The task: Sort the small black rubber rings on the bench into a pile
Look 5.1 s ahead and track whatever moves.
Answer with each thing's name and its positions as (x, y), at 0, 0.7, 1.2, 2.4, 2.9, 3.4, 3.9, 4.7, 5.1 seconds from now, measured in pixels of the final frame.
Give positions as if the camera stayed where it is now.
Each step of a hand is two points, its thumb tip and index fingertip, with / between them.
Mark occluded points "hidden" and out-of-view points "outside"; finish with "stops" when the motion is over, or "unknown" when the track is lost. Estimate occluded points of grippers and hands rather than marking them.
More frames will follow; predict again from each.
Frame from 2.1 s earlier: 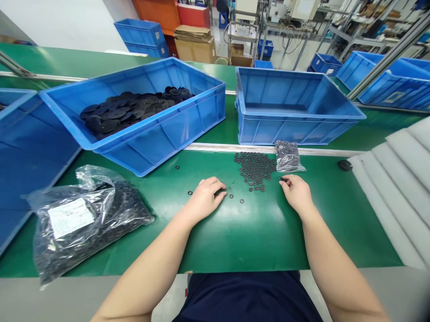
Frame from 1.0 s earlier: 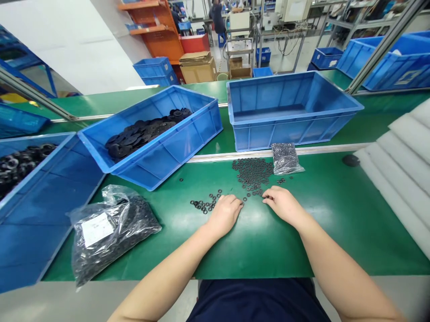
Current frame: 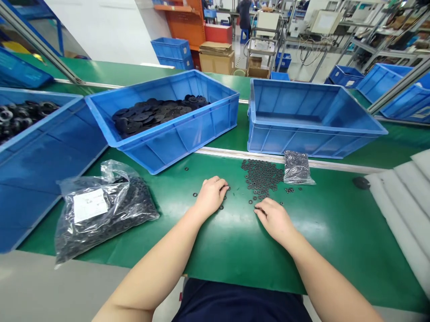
small bunch of black rubber rings: (222, 199) (224, 191) (216, 202) (228, 203) (223, 203) (219, 204) (227, 202) (224, 203) (233, 203)
left hand: (226, 187)/(227, 188) (230, 190)/(228, 189) (211, 179)/(208, 178) (229, 211)/(228, 206) unknown
right hand: (258, 209)/(254, 210) (252, 203)/(248, 203) (256, 206)/(253, 196) (273, 203)/(271, 206) (283, 193)/(281, 194) (276, 197)/(274, 198) (239, 200)/(238, 200) (285, 190)/(287, 187) (284, 194)/(282, 195)

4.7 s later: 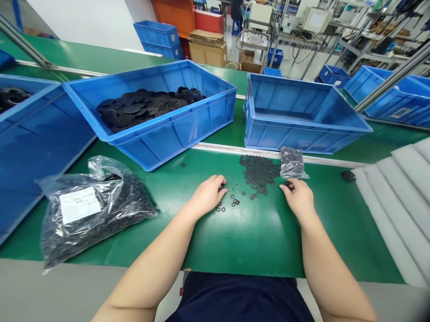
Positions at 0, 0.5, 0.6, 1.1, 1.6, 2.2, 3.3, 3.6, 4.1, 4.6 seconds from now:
small bunch of black rubber rings: (224, 199) (232, 198) (233, 199) (226, 201) (226, 200) (235, 200) (220, 199) stops
left hand: (225, 190)/(225, 187) (238, 199)/(232, 188) (238, 196)/(231, 187) (229, 187)/(223, 184) (230, 196)/(227, 187) (238, 207)/(237, 205) (223, 182)/(221, 182) (223, 183)/(221, 182) (227, 184)/(222, 182) (231, 188)/(225, 184)
right hand: (282, 184)/(283, 181) (280, 188)/(279, 189) (278, 190)/(278, 190) (277, 191)/(276, 191) (247, 207)/(244, 207) (242, 209)/(239, 208) (238, 203)/(236, 203) (240, 202)/(238, 202) stops

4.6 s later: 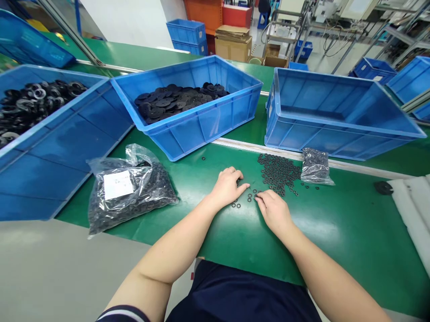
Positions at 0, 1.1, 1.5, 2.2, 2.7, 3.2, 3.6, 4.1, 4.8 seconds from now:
left hand: (247, 185)/(242, 181) (242, 183)/(242, 181) (239, 180)/(239, 180) (243, 184)/(243, 182) (242, 183)/(242, 182) (250, 184)/(242, 180) (255, 190)/(245, 179) (246, 180)/(238, 178) (242, 185)/(237, 178)
right hand: (257, 199)/(255, 198) (298, 193)/(297, 194) (305, 192)/(302, 193) (255, 191)/(253, 192) (267, 192)/(264, 187) (296, 189)/(295, 188) (289, 189)/(289, 187) (297, 189)/(294, 189) (269, 191)/(267, 192)

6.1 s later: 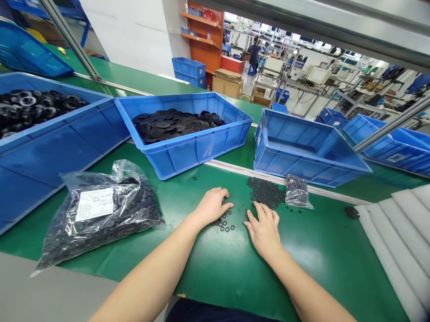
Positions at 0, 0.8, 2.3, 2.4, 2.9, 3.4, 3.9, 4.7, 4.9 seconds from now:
small bunch of black rubber rings: (222, 219) (230, 222) (224, 218) (224, 219) (223, 220) (223, 221) (222, 220) (223, 219) (238, 216)
small black rubber ring: hidden hidden (249, 226) (249, 226) (250, 228) (246, 229) (246, 229) (257, 219) (273, 216)
left hand: (231, 205)/(228, 200) (242, 228)/(239, 200) (230, 203)/(229, 200) (229, 203)/(229, 200) (226, 201)/(230, 199) (230, 203)/(231, 201) (225, 201)/(225, 201) (226, 200)/(228, 199) (243, 218)/(243, 218)
right hand: (247, 220)/(247, 212) (281, 214)/(277, 213) (287, 216)/(285, 217) (283, 216)/(280, 217) (252, 227)/(249, 229) (253, 229)/(250, 230) (251, 229)/(248, 230) (261, 222)/(258, 221) (274, 219)/(270, 217)

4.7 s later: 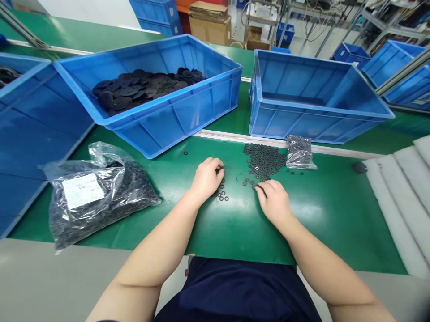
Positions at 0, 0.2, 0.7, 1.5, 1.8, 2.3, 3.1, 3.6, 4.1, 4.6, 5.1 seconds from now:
small bunch of black rubber rings: (221, 190) (235, 185) (216, 180) (225, 193) stops
small black rubber ring: (256, 186) (273, 181) (274, 179) hidden hidden hidden hidden hidden hidden hidden hidden
left hand: (221, 171)/(224, 169) (240, 187)/(240, 187) (247, 184)/(244, 183) (233, 180)/(232, 179) (230, 177)/(227, 177) (227, 180)/(226, 178) (225, 175)/(226, 176) (223, 174)/(226, 175) (225, 173)/(229, 173) (239, 178)/(240, 179) (228, 170)/(224, 173)
right hand: (260, 188)/(257, 188) (274, 184)/(270, 183) (275, 180)/(272, 181) (249, 187)/(247, 187) (248, 188)/(246, 189) (247, 192)/(245, 188) (294, 173)/(292, 172) (260, 192)/(259, 193) (240, 196)/(237, 196) (254, 186)/(252, 186) (244, 186)/(242, 187)

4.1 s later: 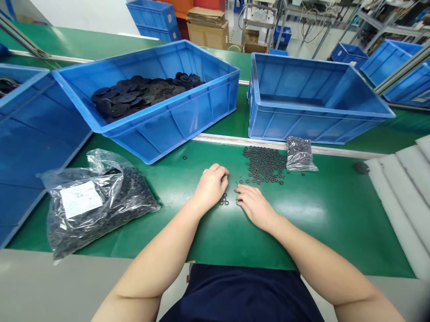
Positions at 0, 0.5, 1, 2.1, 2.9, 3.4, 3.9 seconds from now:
small bunch of black rubber rings: (224, 197) (222, 197) (221, 198) (213, 188) (217, 193) (219, 195) (219, 195)
left hand: (224, 177)/(228, 177) (238, 182)/(239, 183) (227, 174)/(223, 177) (247, 195)/(247, 194) (244, 176)/(244, 177) unknown
right hand: (240, 201)/(237, 200) (254, 190)/(251, 190) (244, 190)/(241, 191) (285, 176)/(282, 172) (283, 174)/(280, 173) (283, 173)/(281, 173) (284, 173)/(281, 169)

